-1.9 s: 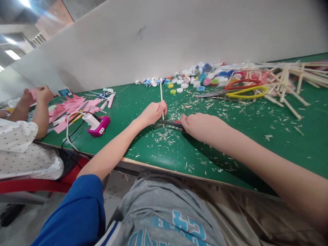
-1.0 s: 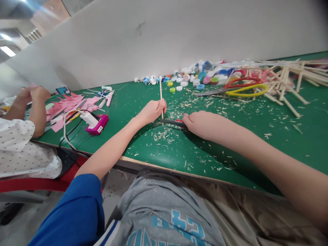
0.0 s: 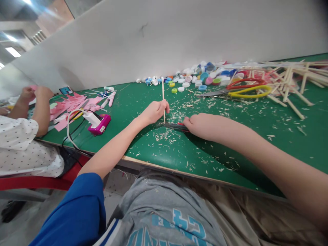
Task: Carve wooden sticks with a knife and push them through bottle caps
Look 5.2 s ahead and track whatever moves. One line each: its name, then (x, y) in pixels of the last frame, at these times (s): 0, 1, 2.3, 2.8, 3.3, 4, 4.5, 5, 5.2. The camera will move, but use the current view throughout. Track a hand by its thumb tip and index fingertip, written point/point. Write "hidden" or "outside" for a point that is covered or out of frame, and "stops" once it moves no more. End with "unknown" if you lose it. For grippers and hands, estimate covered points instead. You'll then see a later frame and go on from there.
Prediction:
red utility knife: (181, 126) (181, 125) (180, 125) (181, 124) (181, 123) (180, 124) (180, 128) (185, 123) (188, 121)
left hand: (169, 97)/(167, 114) (168, 99)/(167, 115) (172, 100)/(166, 117) (172, 101)/(166, 115) (170, 100)/(163, 115) (172, 101)/(163, 115) (171, 101)/(162, 115) (168, 97)/(162, 113) (166, 92)/(164, 109)

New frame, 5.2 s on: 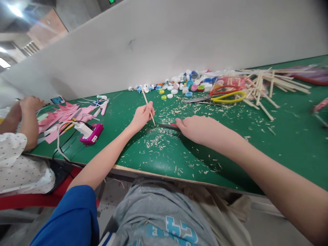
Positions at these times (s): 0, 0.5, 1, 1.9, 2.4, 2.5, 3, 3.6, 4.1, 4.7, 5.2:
thin wooden stick: (149, 108) (149, 106) (153, 107) (151, 117) (156, 127) (158, 126) (179, 128) (201, 111) (201, 110) (195, 117) (214, 102)
red utility knife: (176, 127) (178, 124) (182, 112) (205, 110) stops
left hand: (153, 101)/(153, 116) (153, 100)/(155, 113) (158, 104)/(156, 116) (158, 111)/(156, 120) (161, 115)/(157, 120) (163, 115)/(158, 120) (173, 120)/(169, 127) (166, 106)/(164, 113) (164, 90)/(165, 83) (175, 96)/(174, 94) (172, 64)/(190, 64)
right hand: (180, 124)/(182, 127) (176, 117)/(185, 127) (181, 114)/(187, 114) (192, 116)/(188, 113) unknown

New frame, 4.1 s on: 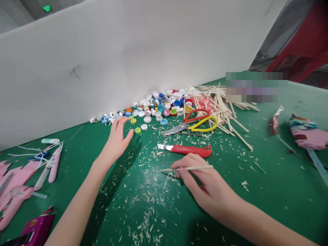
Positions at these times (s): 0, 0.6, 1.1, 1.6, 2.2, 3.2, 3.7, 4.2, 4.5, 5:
thin wooden stick: (187, 169) (183, 179) (198, 155) (190, 162) (206, 156) (196, 164) (194, 169) (172, 193) stops
white bottle cap: hidden hidden hidden hidden hidden hidden (160, 126) (149, 174) (149, 178) (151, 180)
left hand: (133, 131)/(131, 121) (148, 129)/(146, 125) (134, 110)/(157, 110) (151, 118)/(179, 121) (150, 128)/(151, 125) (181, 105)/(181, 108) (163, 125)/(159, 128) (150, 177)/(149, 170) (151, 186)/(148, 171) (149, 186)/(150, 175)
right hand: (182, 167)/(174, 172) (178, 174)/(170, 177) (188, 151)/(183, 160) (172, 158)/(175, 160) (187, 142)/(187, 149) (183, 149)/(187, 172) (181, 152)/(181, 165) (183, 146)/(184, 147) (194, 137)/(194, 133) (197, 137)/(195, 133)

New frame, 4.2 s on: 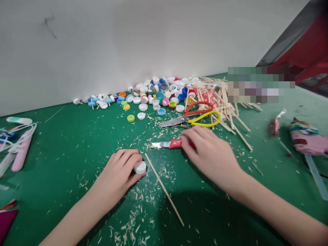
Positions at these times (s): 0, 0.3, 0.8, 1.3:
white bottle cap: (140, 167) (140, 171) stops
left hand: (141, 170)/(141, 163) (141, 181)/(140, 164) stops
right hand: (183, 139)/(183, 141) (197, 130)/(195, 125) (199, 130)/(195, 126) (200, 132)/(198, 131)

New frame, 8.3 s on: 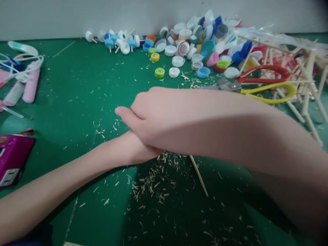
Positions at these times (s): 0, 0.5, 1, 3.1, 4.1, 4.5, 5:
thin wooden stick: (194, 163) (194, 163) (194, 163) (194, 163) (205, 170) (213, 156) (209, 154)
white bottle cap: hidden hidden hidden (97, 155) (138, 140) (163, 144) (171, 149)
thin dark metal awl: hidden hidden hidden (233, 150) (230, 130) stops

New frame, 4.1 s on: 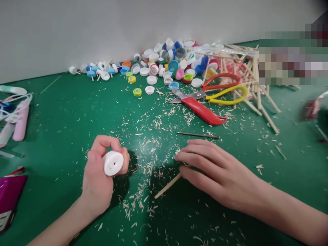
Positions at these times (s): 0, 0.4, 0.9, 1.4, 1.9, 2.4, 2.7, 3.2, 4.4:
thin wooden stick: (180, 176) (185, 162) (183, 160) (183, 163) (185, 164) (186, 166) (185, 165) (184, 168) (188, 172)
white bottle cap: (113, 163) (139, 160) (148, 163) (149, 164) (151, 168) (154, 171) (153, 168) (153, 167) (155, 173)
left hand: (105, 141)/(117, 154) (140, 164)/(138, 152) (146, 171)/(151, 152) (148, 172)/(152, 153) (147, 175)/(153, 157) (149, 177)/(157, 160) (147, 175)/(158, 157) (150, 175)/(158, 156) (151, 178)/(162, 164)
right hand: (189, 173)/(181, 171) (201, 166)/(186, 158) (205, 164)/(184, 156) (207, 165)/(183, 158) (207, 170)/(183, 160) (203, 171)/(182, 161) (196, 166)/(193, 157) (196, 169)/(190, 163) (203, 174)/(193, 168)

